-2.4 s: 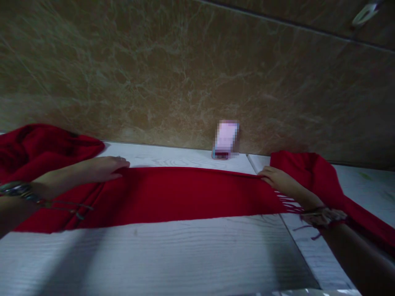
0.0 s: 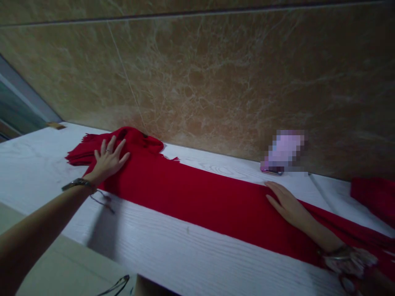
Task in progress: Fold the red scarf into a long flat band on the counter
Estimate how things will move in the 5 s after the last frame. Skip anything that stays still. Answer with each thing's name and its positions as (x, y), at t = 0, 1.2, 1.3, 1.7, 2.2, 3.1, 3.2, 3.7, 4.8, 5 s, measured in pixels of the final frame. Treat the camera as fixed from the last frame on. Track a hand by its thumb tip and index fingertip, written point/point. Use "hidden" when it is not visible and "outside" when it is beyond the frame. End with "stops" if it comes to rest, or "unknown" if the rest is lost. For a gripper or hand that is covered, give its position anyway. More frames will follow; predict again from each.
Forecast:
long red fringed scarf: (207, 201) (213, 209) (211, 207) (212, 208) (216, 210) (220, 212) (221, 213) (221, 213) (216, 213) (216, 213)
left hand: (130, 152)/(125, 140) (160, 190)/(165, 193) (157, 190)/(166, 191) (156, 191)/(170, 191) (192, 211)/(210, 210) (187, 220)/(204, 217) (187, 218)/(204, 217) (191, 218)/(208, 217) (210, 210)/(222, 201) (212, 212)/(224, 201)
right hand: (267, 196)/(261, 185) (339, 235)/(316, 227) (337, 241)/(311, 229) (351, 259)/(324, 245) (362, 262)/(332, 244) outside/(371, 249) outside/(373, 248) outside/(369, 242) (275, 187)/(272, 172) (261, 208)/(256, 189)

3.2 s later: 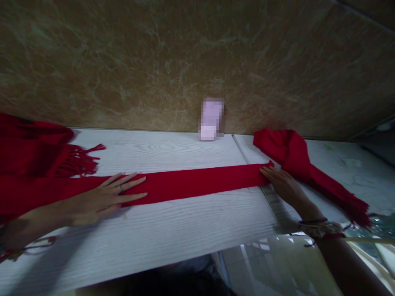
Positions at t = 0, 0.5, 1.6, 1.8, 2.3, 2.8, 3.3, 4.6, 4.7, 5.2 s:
long red fringed scarf: (162, 187) (161, 187) (156, 188) (156, 188) (151, 189) (154, 188) (155, 167) (151, 163) stops
left hand: (123, 206)/(143, 197) (127, 204)/(147, 195) (149, 188)/(161, 175) (151, 189)/(164, 175) (133, 201)/(147, 180) (139, 206)/(154, 185) (149, 177)/(160, 165) (162, 174)/(172, 166) (162, 173)/(172, 166) (161, 181)/(174, 174)
right hand: (273, 178)/(258, 170) (274, 176)/(257, 168) (207, 150)/(205, 138) (198, 170)/(192, 155) (183, 187)/(175, 173) (181, 198)/(169, 190) (187, 177)/(178, 170) (205, 168)/(191, 167) (204, 167)/(191, 167) (203, 177)/(194, 174)

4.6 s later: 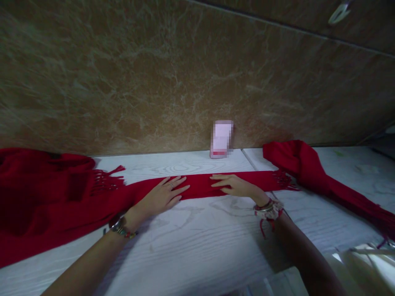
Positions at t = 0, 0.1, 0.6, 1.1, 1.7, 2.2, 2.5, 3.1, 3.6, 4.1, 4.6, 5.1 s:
long red fringed scarf: (170, 187) (169, 188) (170, 190) (177, 191) (177, 191) (177, 191) (180, 191) (178, 191) (175, 189) (172, 192) stops
left hand: (181, 198)/(189, 189) (181, 198)/(189, 189) (181, 206)/(193, 198) (204, 198)/(210, 188) (221, 204)/(230, 198) (221, 204)/(231, 198) (223, 200)/(229, 198) (234, 178)/(235, 176) (237, 174)/(238, 174) (235, 173)/(237, 168) (229, 189)/(232, 179) (229, 193)/(225, 175)
right hand: (222, 188)/(208, 188) (222, 188)/(209, 189) (222, 198)/(212, 196) (237, 190)/(230, 178) (256, 181)/(252, 170) (265, 181)/(260, 172) (253, 191)/(245, 180) (253, 192)/(245, 189) (252, 185)/(246, 185) (252, 187)/(244, 186) (253, 187)/(246, 177) (245, 192)/(234, 184)

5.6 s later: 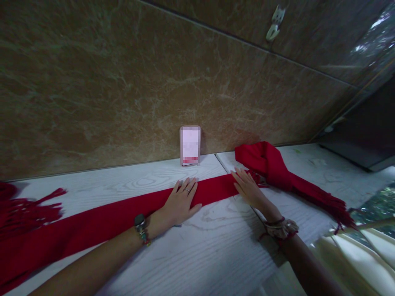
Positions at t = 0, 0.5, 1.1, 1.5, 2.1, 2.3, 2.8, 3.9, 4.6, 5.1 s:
left hand: (200, 204)/(197, 184) (190, 211)/(190, 193) (183, 216)/(184, 196) (184, 217)/(184, 197) (184, 216)/(185, 196) (184, 216)/(185, 196) (184, 217)/(184, 196) (183, 216)/(185, 196) (184, 216)/(185, 197) (190, 187)/(192, 182)
right hand: (234, 184)/(228, 174) (240, 182)/(237, 175) (243, 177)/(240, 173) (239, 178)/(235, 172) (244, 183)/(239, 174) (245, 182)/(237, 174) (252, 181)/(247, 183) (246, 186)/(242, 189) (255, 181)/(251, 183) (215, 203)/(211, 201)

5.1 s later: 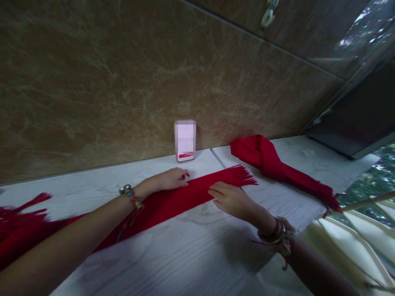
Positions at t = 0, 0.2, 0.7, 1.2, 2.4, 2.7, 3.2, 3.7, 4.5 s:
long red fringed scarf: (127, 220) (129, 219) (130, 218) (126, 228) (120, 226) (127, 226) (123, 223) (126, 230) (117, 228)
left hand: (187, 183)/(189, 178) (197, 185)/(199, 179) (201, 178)/(199, 180) (206, 173)/(213, 169) (196, 165)/(201, 162) (188, 180)/(186, 169) (201, 211)/(202, 191) (182, 185)/(186, 179) (186, 215)/(194, 201)
right hand: (214, 197)/(209, 196) (210, 196)/(207, 197) (207, 191)/(204, 193) (223, 186)/(210, 182) (224, 149)/(224, 150) (218, 173)/(222, 177) (234, 169)/(233, 169) (219, 170)/(214, 164) (216, 173)/(210, 169)

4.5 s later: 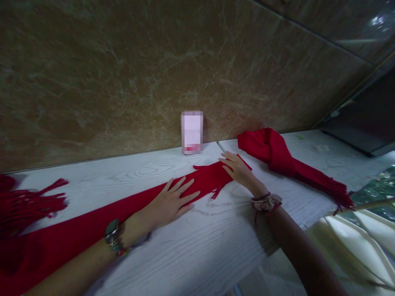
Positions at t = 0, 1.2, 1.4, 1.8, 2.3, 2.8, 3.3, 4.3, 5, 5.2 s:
long red fringed scarf: (127, 214) (127, 216) (126, 216) (127, 212) (126, 213) (123, 220) (130, 217) (161, 182) (177, 190) (175, 188)
left hand: (192, 205)/(199, 193) (175, 218)/(193, 204) (184, 216)/(193, 203) (182, 221)/(193, 203) (172, 208)/(183, 194) (159, 216)/(165, 189) (166, 189)/(168, 186) (223, 138)/(225, 139) (241, 167)/(239, 154) (226, 182)/(229, 162)
right hand: (222, 166)/(216, 162) (210, 191)/(206, 193) (203, 189)/(197, 184) (201, 192)/(194, 177) (199, 199)/(190, 185) (182, 211)/(175, 206) (178, 206)/(173, 204) (240, 156)/(226, 147) (253, 165)/(241, 160) (254, 164)/(242, 159)

